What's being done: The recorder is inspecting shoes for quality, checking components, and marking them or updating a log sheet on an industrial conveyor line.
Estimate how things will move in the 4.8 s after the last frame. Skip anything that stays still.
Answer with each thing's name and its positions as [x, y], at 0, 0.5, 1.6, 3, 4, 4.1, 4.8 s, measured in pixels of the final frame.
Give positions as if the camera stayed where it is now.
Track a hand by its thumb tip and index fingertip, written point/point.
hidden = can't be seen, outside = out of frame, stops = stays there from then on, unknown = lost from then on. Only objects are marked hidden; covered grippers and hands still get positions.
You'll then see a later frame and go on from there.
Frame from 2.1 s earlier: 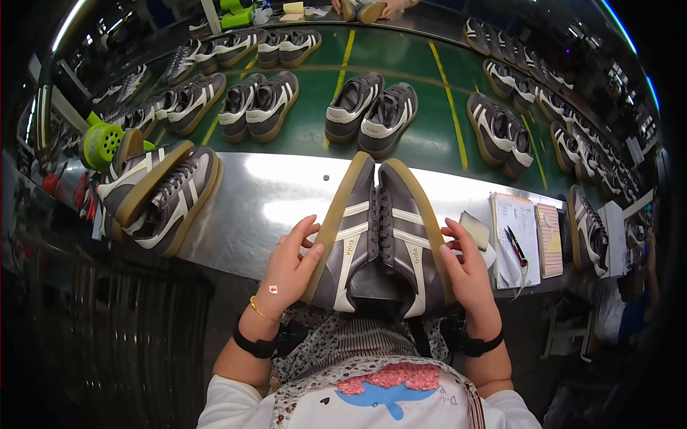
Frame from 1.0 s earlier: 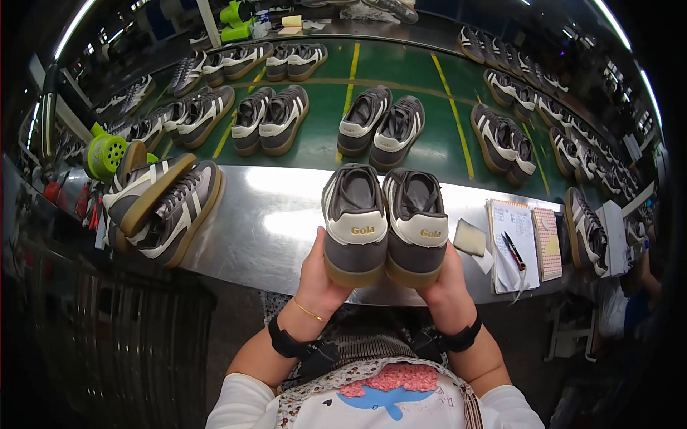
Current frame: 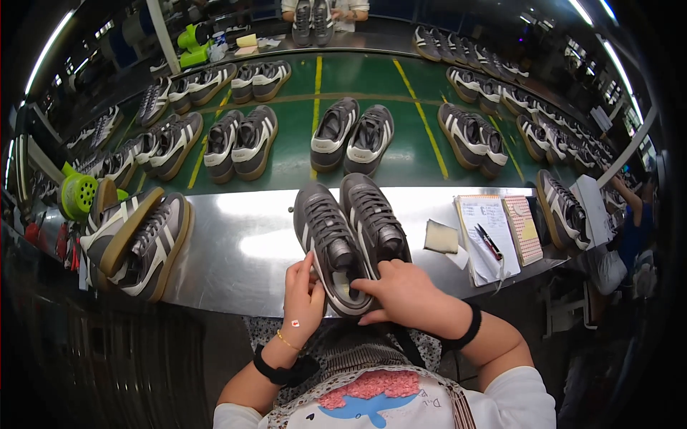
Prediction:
grey Gola sneaker, left foot: [331, 245] [429, 158] [508, 137] stops
grey Gola sneaker, right foot: [376, 225] [467, 146] [532, 140] stops
grey Gola sneaker, left foot: [462, 135] [462, 135] [445, 123] [278, 258] [245, 266] [245, 265] [235, 266]
grey Gola sneaker, right foot: [488, 144] [488, 144] [482, 163] [353, 255] [318, 262] stops
left hand: [315, 284]/[310, 252] [287, 284]/[281, 267] [277, 283]/[274, 274] [265, 287]/[281, 272] [239, 290]/[229, 257] [232, 284]/[224, 256] [222, 266]/[235, 251]
right hand: [369, 315]/[368, 285] [464, 227]/[473, 201] [459, 154]/[463, 147] [354, 286]/[354, 258] [341, 285]/[351, 251] [346, 280]/[356, 249] [339, 269]/[341, 251]

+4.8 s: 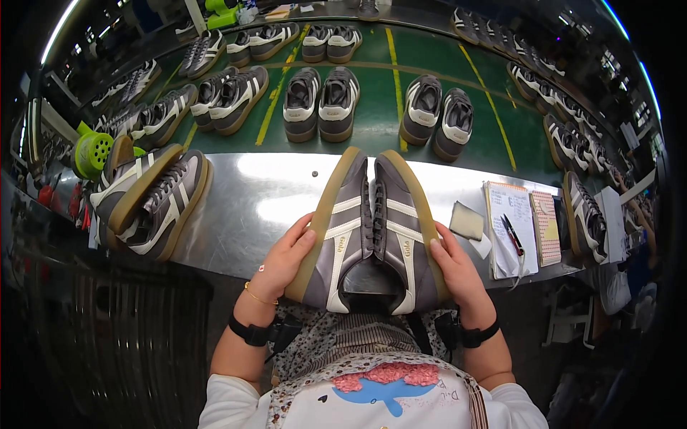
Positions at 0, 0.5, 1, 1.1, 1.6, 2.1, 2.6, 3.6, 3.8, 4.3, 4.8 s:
grey Gola sneaker, left foot: [337, 233] [327, 213] [285, 212] [285, 212] [285, 212] [285, 212] [285, 212] [280, 215] [295, 214] [376, 160] [513, 101]
grey Gola sneaker, right foot: [408, 234] [406, 216] [393, 218] [386, 217] [386, 217] [376, 213] [369, 215] [319, 213] [346, 201] [432, 140] [536, 113]
beige crepe cleaning pad: [467, 221] [467, 221] [467, 221] [467, 221] [449, 205] [390, 236] [379, 221] stops
left hand: [314, 232]/[321, 216] [301, 216]/[334, 208] [277, 252]/[274, 227] [360, 305]/[355, 264] [381, 280]/[379, 255] [379, 284]/[375, 256] [372, 284]/[365, 263] [268, 250]/[259, 210] [297, 256]/[279, 216] [246, 236]/[246, 228] [243, 237]/[242, 230]
right hand: [434, 242]/[428, 224] [429, 217]/[402, 209] [421, 225]/[417, 211] [419, 226]/[422, 204] [443, 220]/[448, 195] [372, 226]/[388, 209] [368, 215]/[385, 200] [317, 265]/[317, 236] [319, 293]/[319, 260] [407, 247]/[419, 219] [460, 131]/[463, 102]

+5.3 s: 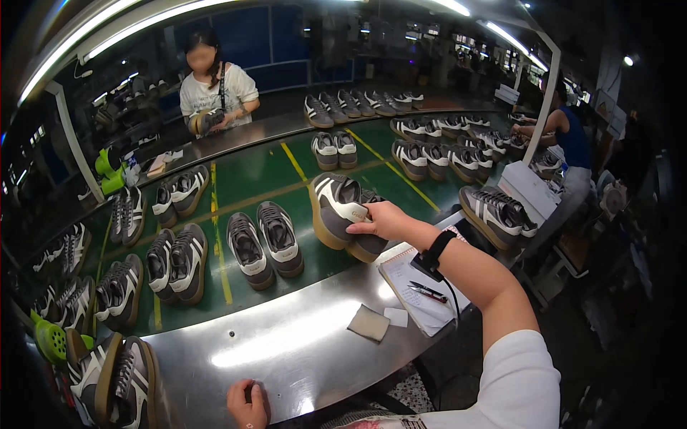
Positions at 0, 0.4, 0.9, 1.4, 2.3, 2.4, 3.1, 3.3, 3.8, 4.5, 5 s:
grey Gola sneaker, left foot: [335, 209] [268, 359] [260, 351] [260, 351] [260, 351] [260, 351] [254, 370] [236, 372] [234, 372] [218, 388] [216, 387]
grey Gola sneaker, right foot: [368, 227] [309, 336] [292, 321] [292, 321] [292, 321] [292, 321] [300, 346] [311, 339] [294, 346] [287, 362] [276, 368]
left hand: [256, 389]/[250, 382] [273, 399]/[251, 370] [330, 380]/[313, 359] [340, 369]/[307, 348] [334, 405]/[310, 391] [333, 406]/[310, 391] [249, 409]/[230, 383] [234, 417]/[227, 389] [229, 409]/[232, 389] [210, 415]/[188, 389] [183, 397]/[190, 382]
right hand: [345, 236]/[354, 219] [308, 424]/[302, 396] [235, 242]/[236, 252] [220, 242]/[220, 249] [186, 246]/[192, 243] [187, 249]/[191, 245] [320, 380]/[311, 345] [324, 379]/[312, 352] [289, 381]/[277, 367] [297, 360]/[299, 340] [277, 374]/[279, 350]

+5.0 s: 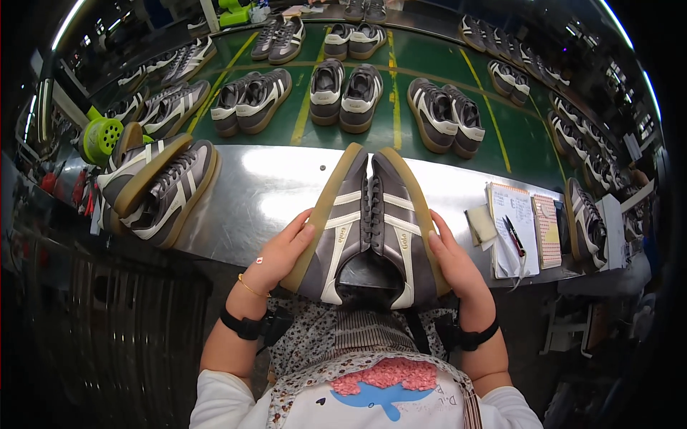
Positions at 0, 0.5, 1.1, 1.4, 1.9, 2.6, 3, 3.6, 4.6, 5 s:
grey Gola sneaker, left foot: [336, 225] [286, 197] [325, 200] [324, 198] [321, 195] [270, 173] stops
grey Gola sneaker, right foot: [406, 231] [443, 207] [393, 204] [385, 201] [386, 198] [320, 215] [201, 180] [219, 196] [187, 189] [180, 188]
beige crepe cleaning pad: [481, 224] [481, 224] [481, 224] [481, 224] [481, 224] [481, 224] [442, 216] [459, 206] stops
small white square pad: [485, 243] hidden hidden hidden hidden hidden hidden [422, 237] [250, 222] [249, 222]
left hand: [308, 222]/[312, 210] [269, 208]/[317, 197] [295, 200]/[332, 191] [284, 196]/[323, 185] [277, 193]/[312, 188] [319, 274]/[343, 239] [197, 223]/[192, 145] [206, 239]/[213, 171] [213, 240]/[215, 168] [209, 235]/[211, 168]
right hand: [435, 232]/[434, 212] [459, 215]/[421, 200] [417, 202]/[384, 191] [414, 200]/[377, 186] [408, 198]/[378, 190] [328, 245]/[324, 206] [431, 233]/[449, 208] [440, 229]/[452, 208] [212, 208]/[224, 199] [210, 209]/[215, 200]

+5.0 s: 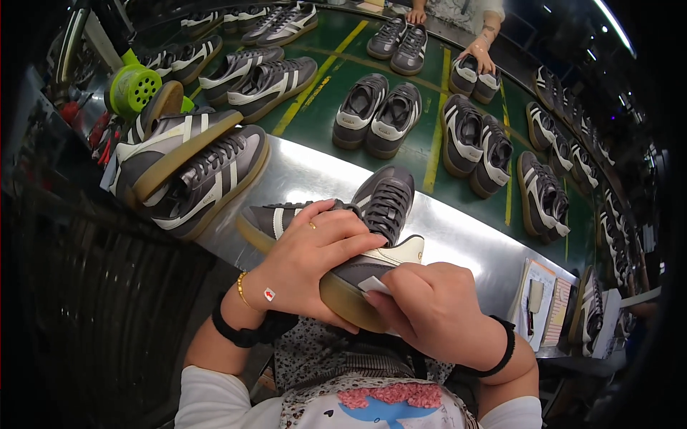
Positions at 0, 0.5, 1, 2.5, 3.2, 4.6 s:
grey Gola sneaker, left foot: [384, 209] [384, 209] [384, 209] [384, 209] [339, 214] [595, 206]
grey Gola sneaker, right foot: [333, 261] [327, 257] [306, 251] [297, 237] [412, 231] [606, 224]
small white square pad: [374, 285] [396, 297] [339, 258] [420, 277] hidden [432, 262]
left hand: [358, 323]/[384, 240] [348, 325]/[376, 234] [333, 320]/[359, 209] [310, 298]/[324, 185] [327, 257]/[329, 201] [293, 242]/[288, 229]
right hand: [383, 305]/[401, 301] [371, 301]/[399, 297] [344, 280]/[368, 276] [413, 291]/[429, 282] [377, 314]/[408, 297] [572, 235]/[578, 217]

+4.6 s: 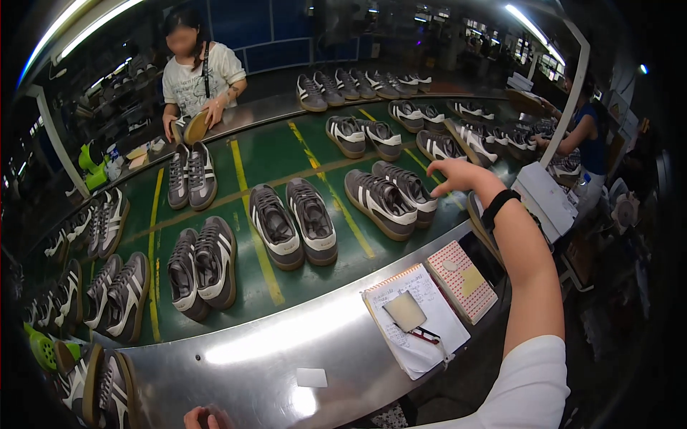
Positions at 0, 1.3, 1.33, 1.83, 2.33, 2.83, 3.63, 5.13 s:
grey Gola sneaker, left foot: [378, 204] [251, 351] [251, 350] [244, 338] [241, 355] [244, 362] [234, 367] [224, 330]
grey Gola sneaker, right foot: [408, 193] [408, 193] [408, 193] [275, 322] [285, 350] [285, 354] [284, 357] [256, 336]
left hand: [212, 416]/[202, 409] [211, 421]/[174, 395] [211, 421]/[174, 394] [201, 418]/[193, 395] [200, 418]/[211, 404] [203, 422]/[214, 410] [171, 411]/[169, 395] [160, 389]/[170, 381]
right hand: [440, 196]/[433, 174] [347, 349]/[340, 332] [349, 345]/[341, 326] [268, 374]/[253, 354] [265, 407]/[255, 387] [264, 406]/[254, 394] [263, 400]/[261, 378] [218, 377]/[203, 372]

